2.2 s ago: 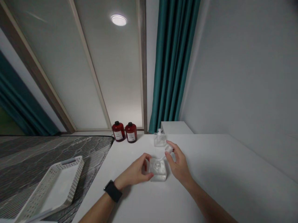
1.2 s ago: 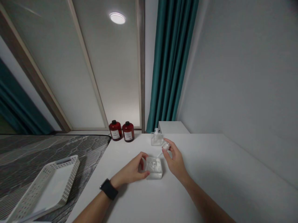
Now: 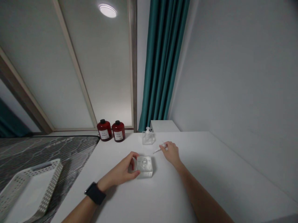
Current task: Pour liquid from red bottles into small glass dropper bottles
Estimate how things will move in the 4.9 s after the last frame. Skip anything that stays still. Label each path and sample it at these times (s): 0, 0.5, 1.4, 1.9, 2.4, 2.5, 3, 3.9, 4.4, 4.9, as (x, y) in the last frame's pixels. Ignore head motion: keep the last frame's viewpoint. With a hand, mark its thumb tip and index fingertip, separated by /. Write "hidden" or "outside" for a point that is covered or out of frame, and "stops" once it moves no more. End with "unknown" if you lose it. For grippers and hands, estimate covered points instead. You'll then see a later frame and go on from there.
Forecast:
left hand: (138, 172)/(139, 160) (138, 172)/(139, 159) (138, 172)/(139, 159) (138, 172)/(139, 160) (138, 172)/(139, 160) (138, 173)/(139, 160) (138, 173)/(139, 159) (120, 145)/(122, 146) (105, 124)/(101, 119) unknown
right hand: (161, 146)/(163, 147) (162, 146)/(163, 144) (163, 147)/(161, 141) (163, 148)/(161, 141) (157, 149)/(153, 144) (152, 157)/(147, 146) (146, 177)/(143, 149) (143, 167)/(142, 149) (144, 166)/(143, 150) (145, 166)/(144, 150)

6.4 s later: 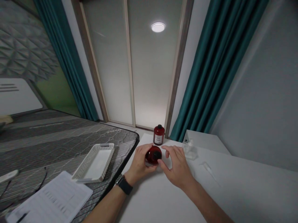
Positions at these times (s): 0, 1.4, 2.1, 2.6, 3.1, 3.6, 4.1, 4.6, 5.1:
red bottle with white label: (153, 156) (157, 161) (157, 162) (158, 162) (158, 163) (158, 164) (161, 167) (161, 164) (160, 162)
black screw cap: (157, 155) (163, 160) (165, 163) (165, 163) (165, 164) (165, 164) (191, 165) (200, 169) (200, 172)
left hand: (155, 162)/(153, 146) (162, 169)/(158, 150) (163, 170)/(160, 152) (163, 170)/(160, 152) (162, 170)/(160, 153) (163, 173)/(162, 154) (165, 175)/(163, 154) (166, 173)/(162, 153) (165, 169)/(161, 152)
right hand: (160, 158)/(161, 150) (163, 166)/(157, 158) (166, 169)/(161, 162) (166, 166)/(162, 164) (164, 166)/(162, 164) (172, 168)/(164, 169) (192, 169)/(188, 166) (202, 173)/(203, 174) (202, 174)/(198, 165)

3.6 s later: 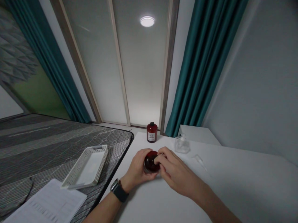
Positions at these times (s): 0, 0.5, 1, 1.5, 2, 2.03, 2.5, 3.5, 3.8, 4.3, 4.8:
red bottle with white label: (151, 162) (154, 165) (153, 162) (153, 160) (153, 160) (153, 160) (153, 160) (154, 162) (156, 163) (160, 166) (162, 167)
black screw cap: (156, 162) (181, 161) (191, 163) (191, 165) (190, 167) (190, 167) hidden hidden hidden hidden hidden
left hand: (155, 170)/(153, 152) (157, 173)/(154, 152) (158, 170)/(154, 151) (157, 166)/(153, 150) (157, 164)/(153, 149) (156, 164)/(153, 149) (155, 162)/(152, 148) (159, 166)/(153, 149) (162, 169)/(156, 149) (166, 176)/(159, 151) (170, 178)/(162, 152)
right hand: (163, 165)/(155, 167) (182, 164)/(179, 161) (193, 166)/(194, 167) (193, 167)/(190, 158) (193, 169)/(188, 161) (193, 168)/(189, 160) (179, 175)/(182, 156) (175, 177)/(179, 163) (175, 179)/(181, 165) (174, 184)/(180, 166) (174, 185)/(183, 164)

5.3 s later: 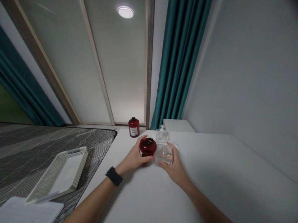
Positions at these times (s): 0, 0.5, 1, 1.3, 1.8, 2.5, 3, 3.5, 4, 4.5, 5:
red bottle with white label: (148, 149) (144, 156) (145, 156) stops
left hand: (152, 158)/(147, 137) (148, 166)/(147, 144) (148, 167)/(149, 146) (148, 168)/(148, 145) (150, 168)/(149, 145) (150, 168)/(150, 146) (150, 164)/(147, 144) (151, 160)/(144, 145) (150, 162)/(145, 144) (151, 165)/(148, 145) (151, 166)/(149, 146)
right hand: (158, 161)/(166, 144) (157, 167)/(167, 142) (158, 166)/(167, 142) (158, 166)/(167, 141) (158, 167)/(167, 140) (160, 166)/(166, 141) (161, 164)/(167, 142) (160, 164)/(166, 147) (161, 163)/(168, 142) (161, 166)/(165, 144) (161, 166)/(165, 142)

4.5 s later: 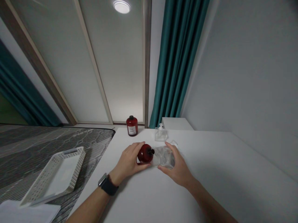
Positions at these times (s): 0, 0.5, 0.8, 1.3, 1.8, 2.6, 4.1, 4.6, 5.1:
right hand: (160, 165)/(164, 143) (160, 165)/(164, 141) (160, 165)/(163, 144) (160, 165)/(163, 142) (160, 163)/(161, 140) (161, 163)/(159, 139) (159, 162)/(156, 136) stops

